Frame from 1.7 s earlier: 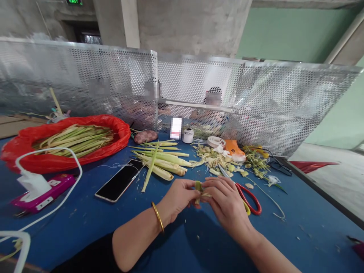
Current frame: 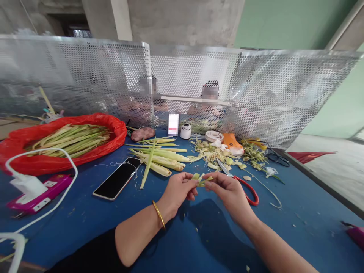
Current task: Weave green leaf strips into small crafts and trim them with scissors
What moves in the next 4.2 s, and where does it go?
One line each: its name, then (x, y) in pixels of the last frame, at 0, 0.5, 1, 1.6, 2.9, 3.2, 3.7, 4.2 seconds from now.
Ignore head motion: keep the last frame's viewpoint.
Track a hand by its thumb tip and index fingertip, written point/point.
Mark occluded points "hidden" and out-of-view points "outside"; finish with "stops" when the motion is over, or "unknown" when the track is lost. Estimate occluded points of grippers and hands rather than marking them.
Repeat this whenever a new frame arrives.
woven green leaf cross: (200, 180) (201, 185) (202, 187) (202, 188) (214, 210) (206, 188) stops
left hand: (200, 180)/(196, 181) (203, 187)/(198, 187) (204, 188)/(199, 187) (204, 191)/(201, 190) (217, 217)/(205, 220) (209, 194)/(207, 200) (210, 188)/(204, 200) (212, 191)/(207, 202)
right hand: (205, 182)/(203, 180) (204, 181)/(205, 186) (203, 189)/(208, 195) (206, 189)/(206, 188) (204, 184)/(209, 191) (209, 175)/(208, 182) (206, 181)/(209, 188) (209, 178)/(212, 185)

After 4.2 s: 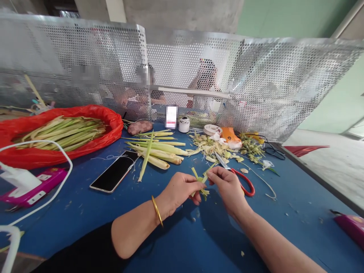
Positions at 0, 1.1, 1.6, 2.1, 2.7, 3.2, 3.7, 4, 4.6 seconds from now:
woven green leaf cross: (202, 181) (194, 167) (196, 171) (196, 171) (198, 174) (193, 175) (195, 172) stops
left hand: (210, 183)/(204, 193) (196, 169)/(197, 163) (200, 174)/(201, 170) (200, 173)/(204, 170) (200, 173)/(199, 170) (200, 177)/(197, 168) (199, 172)/(198, 167) (201, 172)/(201, 165) (200, 173)/(195, 163)
right hand: (206, 170)/(209, 177) (193, 186)/(195, 198) (193, 186)/(196, 202) (202, 176)/(204, 182) (199, 184)/(204, 198) (198, 184)/(198, 196) (196, 185)/(198, 199) (198, 174)/(195, 188) (197, 181)/(198, 198)

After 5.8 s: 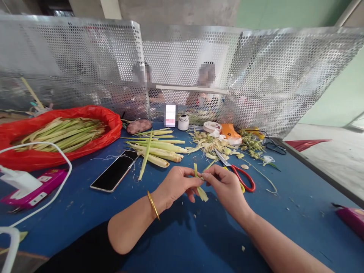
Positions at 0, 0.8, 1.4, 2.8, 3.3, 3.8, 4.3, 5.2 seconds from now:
woven green leaf cross: (198, 179) (199, 181) (205, 190) (198, 173) (201, 189) (205, 200) (196, 171) (201, 190)
left hand: (206, 181)/(205, 184) (205, 181)/(203, 186) (210, 187)/(211, 194) (202, 174)/(203, 171) (210, 183)/(203, 195) (212, 197)/(198, 205) (195, 163)/(200, 169) (209, 187)/(206, 201)
right hand: (202, 172)/(204, 180) (206, 168)/(207, 177) (202, 178)/(204, 181) (199, 179)/(205, 195) (203, 175)/(204, 179) (202, 178)/(205, 186) (217, 158)/(210, 163) (203, 173)/(208, 180)

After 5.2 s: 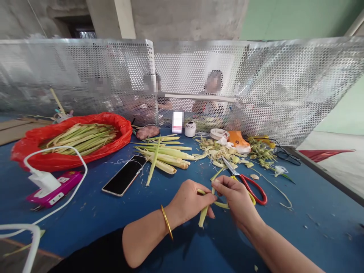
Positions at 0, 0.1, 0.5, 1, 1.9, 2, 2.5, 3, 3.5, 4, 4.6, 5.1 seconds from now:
woven green leaf cross: (209, 199) (209, 199) (208, 196) (204, 174) (199, 172) (200, 171) (203, 182) (204, 185) (210, 202) (208, 191) stops
left hand: (218, 196)/(214, 211) (217, 196)/(214, 213) (217, 190)/(216, 199) (208, 177)/(206, 168) (204, 175)/(203, 169) (203, 175)/(204, 170) (207, 183)/(208, 182) (207, 185)/(209, 183) (218, 197)/(215, 202) (212, 187)/(210, 193) (213, 188)/(209, 197) (214, 186)/(214, 198)
right hand: (211, 181)/(216, 189) (211, 181)/(216, 189) (214, 176)/(216, 183) (202, 185)/(205, 200) (206, 181)/(209, 196) (210, 177)/(213, 188) (205, 190)/(207, 203) (204, 194)/(205, 205) (210, 183)/(211, 190) (211, 178)/(209, 181) (206, 180)/(210, 189) (211, 176)/(210, 182)

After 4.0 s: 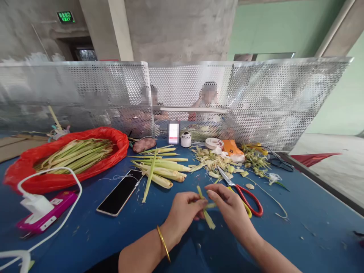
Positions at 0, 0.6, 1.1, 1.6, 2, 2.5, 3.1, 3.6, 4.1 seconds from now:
woven green leaf cross: (205, 206) (201, 206) (202, 206) (203, 196) (202, 198) (204, 196) (203, 196) (202, 198) (204, 194)
left hand: (208, 202)/(207, 207) (209, 203)/(207, 212) (210, 201)/(211, 213) (203, 194)/(209, 194) (203, 197)/(206, 195) (199, 192)/(200, 186) (204, 192)/(203, 205) (202, 194)/(201, 207) (211, 197)/(214, 198)
right hand: (207, 192)/(205, 195) (202, 195)/(207, 203) (207, 190)/(207, 196) (202, 196)/(197, 200) (201, 198)/(199, 202) (206, 194)/(204, 194) (202, 199)/(198, 194) (203, 198)/(200, 201) (204, 200)/(201, 192)

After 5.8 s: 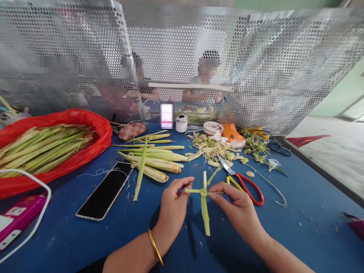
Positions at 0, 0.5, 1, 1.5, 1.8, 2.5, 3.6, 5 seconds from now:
woven green leaf cross: (204, 193) (204, 196) (201, 186) (199, 195) (200, 193) (199, 196) (204, 196) (212, 185)
left hand: (193, 187)/(196, 182) (204, 188)/(201, 204) (193, 180)/(199, 188) (204, 196)/(202, 188) (200, 186)/(203, 190) (201, 185)/(204, 193) (197, 181)/(197, 192) (144, 172)/(137, 176)
right hand: (210, 192)/(209, 197) (208, 193)/(211, 200) (203, 195)/(204, 210) (201, 206)/(206, 223) (211, 187)/(207, 201) (202, 200)/(204, 212) (203, 201)/(210, 215) (210, 192)/(209, 185)

